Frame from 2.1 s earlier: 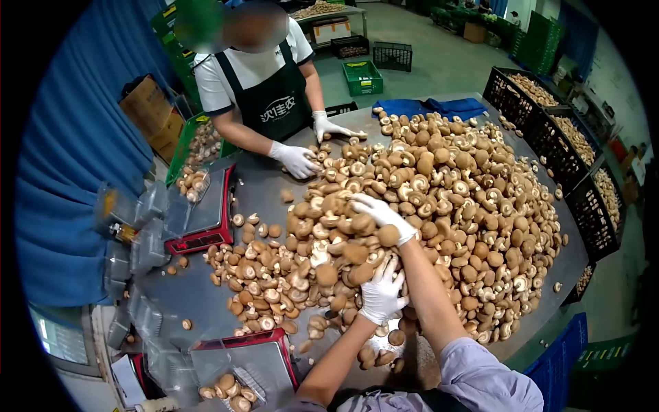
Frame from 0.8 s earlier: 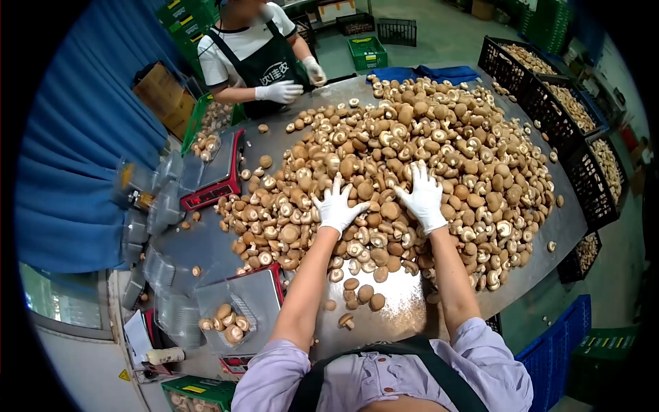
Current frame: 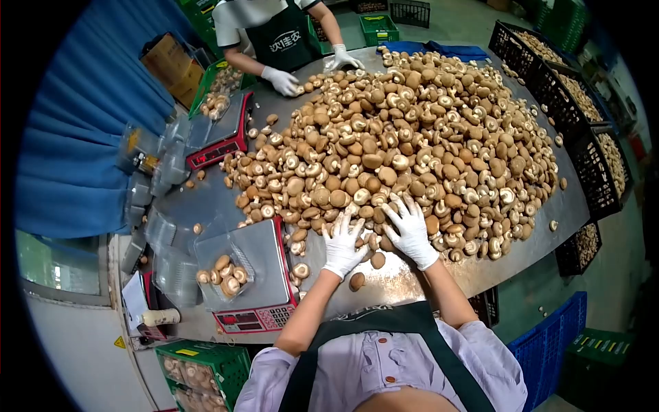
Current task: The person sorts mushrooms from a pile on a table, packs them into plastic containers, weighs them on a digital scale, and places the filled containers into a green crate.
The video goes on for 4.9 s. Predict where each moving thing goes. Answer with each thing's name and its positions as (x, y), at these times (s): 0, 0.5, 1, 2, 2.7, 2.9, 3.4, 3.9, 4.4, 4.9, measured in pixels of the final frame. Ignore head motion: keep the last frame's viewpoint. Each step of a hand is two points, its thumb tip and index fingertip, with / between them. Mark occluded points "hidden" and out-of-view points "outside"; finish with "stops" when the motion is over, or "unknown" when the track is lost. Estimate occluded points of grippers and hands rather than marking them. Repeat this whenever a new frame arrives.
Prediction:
handful of brown mushrooms: hidden hidden hidden hidden hidden (343, 282) (346, 277) (366, 292) (366, 291) (372, 286)
pair of brown mushrooms: hidden hidden hidden hidden (427, 226) (427, 226) (425, 226) (401, 252) (407, 269) (448, 267)
left hand: (368, 246)/(362, 219) (357, 279)/(341, 250) (365, 273)/(356, 248) (331, 251)/(329, 241) (338, 314)/(337, 310) (332, 289)/(327, 282) (348, 284)/(347, 269) (356, 262)/(372, 273) (362, 263)/(382, 270) (363, 276)/(381, 272)
right hand: (386, 226)/(385, 205) (386, 274)/(386, 254) (399, 249)/(401, 231) (377, 246)/(380, 236) (430, 238)/(428, 237) (436, 230)/(440, 220) (426, 233)/(430, 217) (417, 237)/(394, 235) (410, 247)/(393, 245) (465, 245)/(440, 245)

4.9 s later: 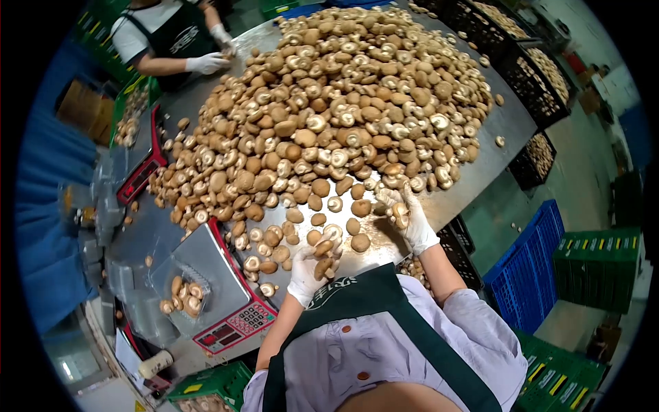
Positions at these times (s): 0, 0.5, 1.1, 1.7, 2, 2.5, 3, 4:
handful of brown mushrooms: (325, 255) (328, 253) (327, 254) (319, 257) (314, 260) (314, 261) (311, 259) (174, 297)
pair of brown mushrooms: (397, 210) (463, 221) (464, 217) (476, 237) hidden hidden hidden hidden
left hand: (312, 248)/(330, 238) (306, 237)/(330, 239) (307, 236)/(331, 240) (309, 241)/(321, 242) (305, 243)/(315, 242) (298, 241)/(317, 236) (283, 237)/(316, 240) (184, 294)/(164, 289)
right hand: (408, 182)/(382, 191) (464, 212)/(459, 201) (488, 200)/(462, 192) (490, 226)/(481, 226) (403, 205)/(401, 202) (334, 197)/(335, 183) (338, 216)/(339, 207) (321, 224)/(319, 217)

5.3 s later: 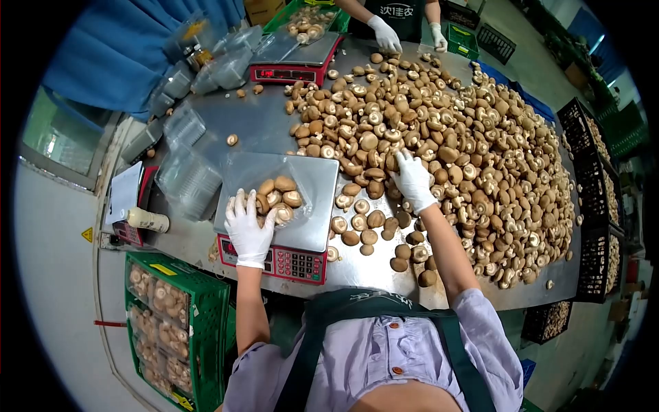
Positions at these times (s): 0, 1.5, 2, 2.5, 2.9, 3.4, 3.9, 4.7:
clear plastic clamshell container of mushrooms: (276, 200) (276, 200) (276, 200) (276, 200) (276, 200) (276, 200) (276, 200) (282, 213)
brown shiitake mushroom: (393, 162) (330, 185) (358, 201) (298, 205) (285, 212) (285, 212) hidden hidden
left hand: (273, 211)/(252, 192) (244, 212)/(233, 199) (200, 235)/(191, 225) (190, 229)/(182, 220) (191, 226)/(184, 216) (203, 198)/(196, 186) (246, 193)/(233, 177) (264, 219)/(261, 195)
right hand: (393, 171)/(398, 151) (325, 191)/(331, 174) (353, 176)/(340, 180) (285, 213)/(282, 188) (327, 201)/(327, 179) (300, 223)/(300, 197) (269, 234)/(260, 217) (361, 148)/(378, 133)

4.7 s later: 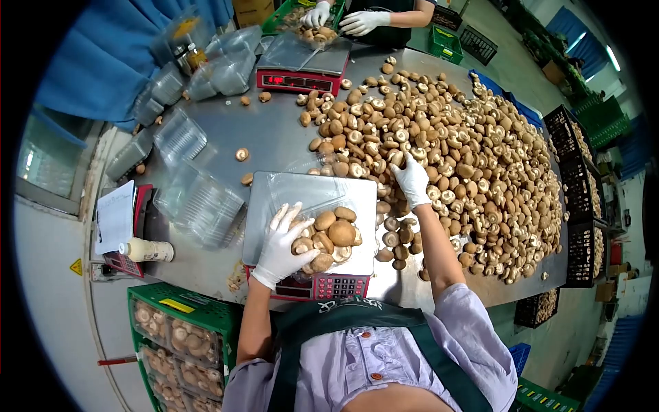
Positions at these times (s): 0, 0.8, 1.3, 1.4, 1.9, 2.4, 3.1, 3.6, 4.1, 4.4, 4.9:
clear plastic clamshell container of mushrooms: (325, 239) (320, 239) (320, 239) (320, 239) (320, 239) (320, 239) (320, 239) (327, 230) (324, 231) (328, 224) (333, 261)
small pale mushroom: (398, 159) (316, 214) (410, 228) (415, 236) hidden hidden hidden hidden hidden hidden hidden
small brown mushroom: hidden hidden hidden hidden (445, 184) (426, 176) (317, 217) hidden hidden hidden hidden
left hand: (315, 250)/(309, 224) (271, 235)/(261, 222) (281, 227)/(275, 213) (283, 224)/(278, 210) (282, 219)/(277, 205) (270, 221)/(264, 208) (263, 226)/(254, 214) (260, 190)/(261, 180) (299, 273)/(276, 252) (300, 273)/(295, 265) (292, 267)/(281, 253)
right hand: (392, 167)/(406, 152) (323, 216)/(312, 199) (413, 230)/(417, 217) (411, 246)/(421, 227) (442, 189)/(448, 179) (428, 177)/(427, 169) (320, 232)/(312, 211) (397, 201)/(394, 187) (380, 238)/(379, 227) (372, 245)/(372, 242) (372, 251)/(371, 248)

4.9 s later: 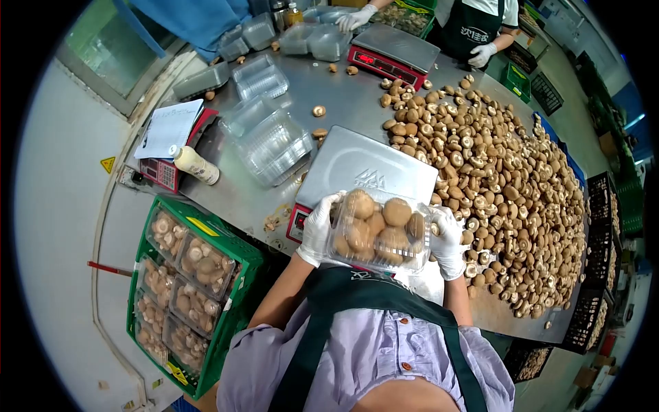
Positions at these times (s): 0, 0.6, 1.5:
clear plastic clamshell container of mushrooms: (379, 229) (364, 208) (181, 366)
left hand: (347, 216)/(340, 200) (334, 253)/(325, 208) (165, 373)/(171, 380)
right hand: (425, 223)/(427, 218) (365, 251)/(367, 240) (330, 261)/(330, 260)

